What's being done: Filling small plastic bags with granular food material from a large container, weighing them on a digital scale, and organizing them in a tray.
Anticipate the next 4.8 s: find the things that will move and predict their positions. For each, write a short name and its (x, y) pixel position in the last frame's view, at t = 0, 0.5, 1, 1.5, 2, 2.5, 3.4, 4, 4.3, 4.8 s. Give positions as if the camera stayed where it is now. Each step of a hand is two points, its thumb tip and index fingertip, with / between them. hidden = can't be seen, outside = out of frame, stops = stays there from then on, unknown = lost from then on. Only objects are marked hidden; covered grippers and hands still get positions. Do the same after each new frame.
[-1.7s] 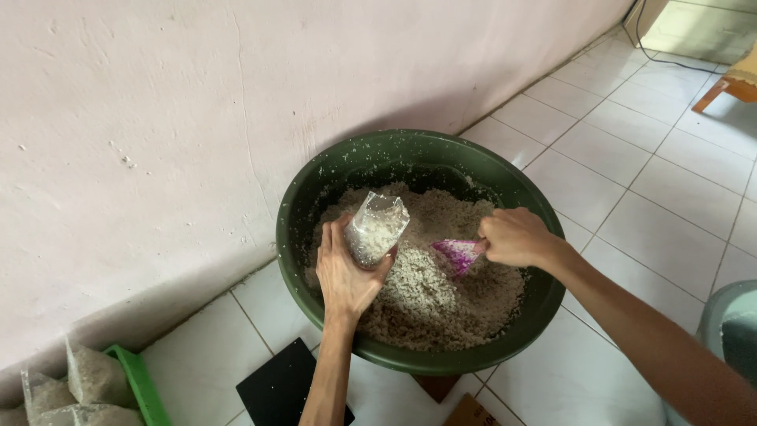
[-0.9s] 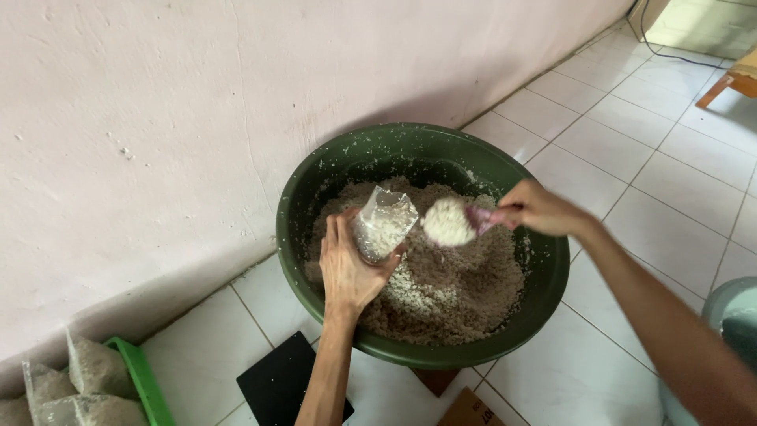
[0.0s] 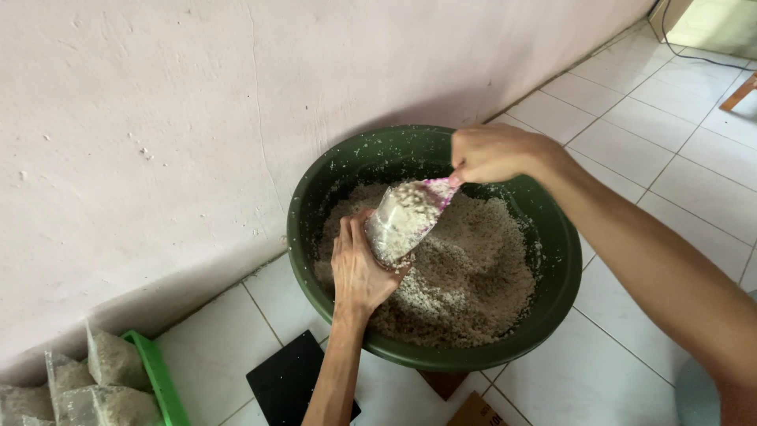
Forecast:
clear plastic bag of grains: (396, 228) (391, 229) (392, 227) (383, 220) (408, 148) (422, 153) (428, 152) (412, 167) (406, 169) (413, 169)
magenta plastic scoop: (438, 192) (407, 193) (457, 212) (448, 232) (476, 219) stops
left hand: (405, 265)/(373, 211) (399, 263)/(367, 212) (403, 262)/(370, 215) (394, 257)/(362, 210) (435, 166)/(396, 126) (433, 187)/(398, 144) (427, 166)/(402, 123) (412, 166)/(409, 113) (407, 157)/(404, 121) (419, 166)/(420, 115)
right hand: (463, 172)/(477, 182) (437, 174)/(445, 171) (475, 193)/(481, 191) (447, 223)/(450, 224) (391, 235)/(395, 155) (427, 196)/(412, 151) (423, 184)/(441, 143) (423, 195)/(430, 153) stops

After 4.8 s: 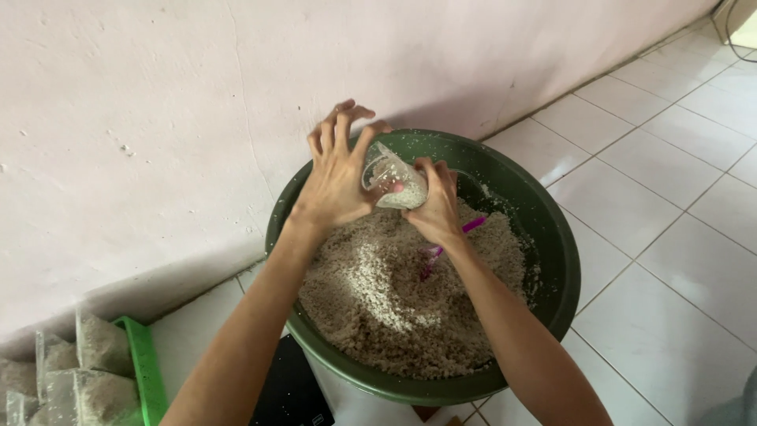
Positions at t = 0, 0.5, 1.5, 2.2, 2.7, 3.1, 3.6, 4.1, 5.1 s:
clear plastic bag of grains: (396, 180) (394, 174) (385, 196) (386, 199) (401, 172) (408, 167) (401, 170) (399, 170) (425, 158)
left hand: (391, 182)/(389, 128) (381, 154)/(382, 137) (355, 176)/(369, 156) (355, 171)/(360, 160) (349, 204)/(347, 177) (387, 208)/(387, 177) (385, 204)/(388, 199) (390, 195)/(393, 191) (392, 171)/(397, 165)
right hand: (404, 208)/(410, 167) (405, 204)/(415, 162) (399, 213)/(394, 171) (389, 230)/(392, 177) (396, 197)/(410, 152) (407, 192)/(423, 151) (409, 194)/(419, 155) (408, 190)/(419, 154) (426, 175)/(450, 149)

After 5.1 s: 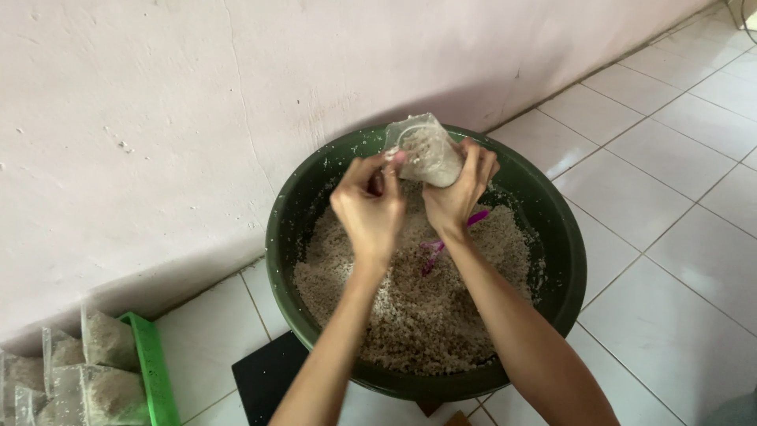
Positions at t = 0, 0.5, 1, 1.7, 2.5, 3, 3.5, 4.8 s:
clear plastic bag of grains: (426, 151) (433, 146) (408, 167) (346, 205) (369, 178) (395, 169) (355, 203) (396, 182)
left hand: (391, 164)/(397, 158) (390, 228)/(381, 201) (369, 213)/(357, 233) (396, 237)/(348, 197) (354, 211)/(350, 200) (368, 225)/(355, 204) (331, 219)/(338, 197) (353, 224)/(360, 198)
right hand: (428, 169)/(452, 142) (435, 174)/(459, 139) (391, 207)/(409, 160) (367, 244)/(357, 186) (350, 240)/(362, 172) (367, 223)/(374, 166) (366, 259)/(358, 204) (380, 221)/(391, 176)

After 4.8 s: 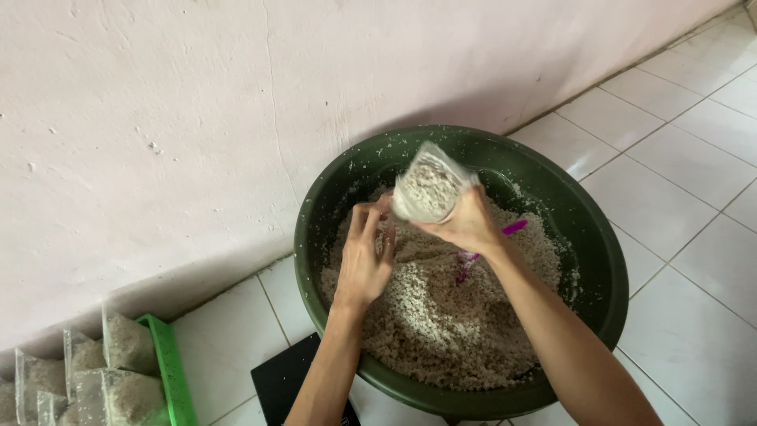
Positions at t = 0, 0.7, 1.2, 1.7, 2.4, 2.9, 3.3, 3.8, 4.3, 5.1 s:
clear plastic bag of grains: (429, 187) (453, 184) (453, 181) (465, 174) (465, 174) (467, 171) (470, 168) (467, 168) (474, 167) (460, 161)
left hand: (387, 230)/(395, 204) (387, 242)/(427, 215) (390, 247)/(420, 234) (392, 258)/(430, 225) (391, 251)/(428, 214) (394, 254)/(438, 215) (389, 249)/(445, 213) (396, 252)/(429, 208) (418, 263)/(429, 238) (422, 238)/(411, 226)
right hand: (411, 226)/(423, 181) (451, 169)/(472, 163) (454, 166)/(476, 156) (486, 145)/(495, 152) (495, 152)/(492, 159) (490, 155)/(496, 159) (491, 148)/(493, 151) (495, 145)/(487, 152) (516, 148)/(503, 144) (430, 191)/(448, 162)

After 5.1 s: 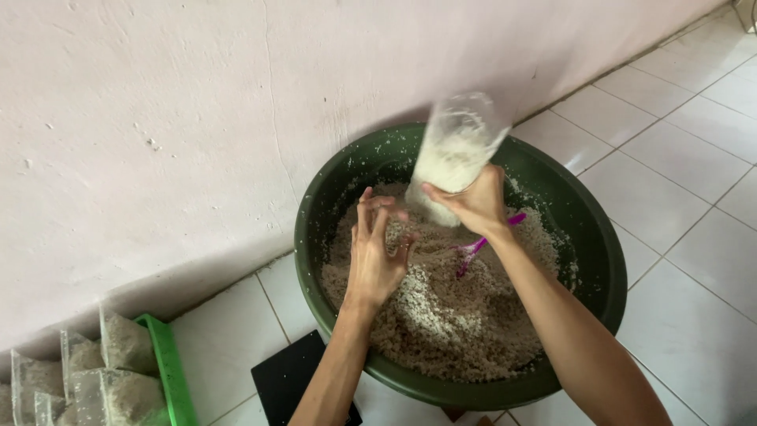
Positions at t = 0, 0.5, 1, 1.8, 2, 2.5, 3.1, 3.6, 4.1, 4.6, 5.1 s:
clear plastic bag of grains: (454, 159) (457, 161) (451, 170) (448, 164) (458, 159) (482, 149) (464, 155) (471, 158) (471, 151) (468, 159) (450, 174)
left hand: (418, 234)/(408, 223) (404, 229)/(400, 215) (392, 220)/(398, 204) (380, 213)/(379, 180) (398, 225)/(395, 184) (408, 226)/(413, 222) (403, 244)/(411, 214) (423, 232)/(398, 218) (386, 228)/(394, 213) (391, 241)/(394, 189) (409, 237)/(398, 209)
right hand: (426, 188)/(443, 160) (429, 185)/(450, 154) (421, 191)/(438, 163) (417, 200)/(463, 151) (418, 193)/(465, 146) (453, 166)/(483, 156) (433, 166)/(451, 164) (442, 161)/(459, 183) (430, 164)/(486, 152) (437, 185)/(451, 165) (438, 159)/(446, 161)

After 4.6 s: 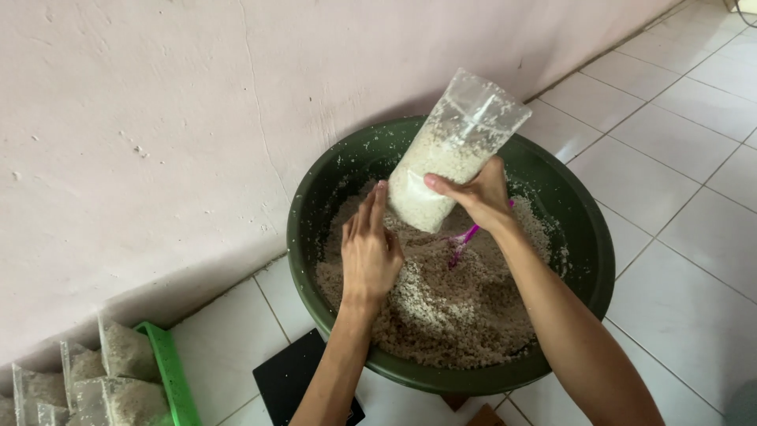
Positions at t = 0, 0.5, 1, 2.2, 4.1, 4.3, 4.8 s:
clear plastic bag of grains: (453, 151) (435, 167) (425, 179) (426, 175) (319, 266) (269, 340) (278, 386)
left hand: (381, 237)/(380, 185) (398, 232)/(385, 205) (408, 253)/(399, 206) (391, 249)/(391, 206) (301, 344)/(253, 296) (269, 399)/(224, 358) (288, 420)/(264, 399)
right hand: (423, 179)/(437, 158) (422, 153)/(431, 154) (425, 187)/(436, 173) (393, 224)/(406, 162) (346, 293)/(316, 270) (251, 422)/(271, 359) outside/(285, 395)

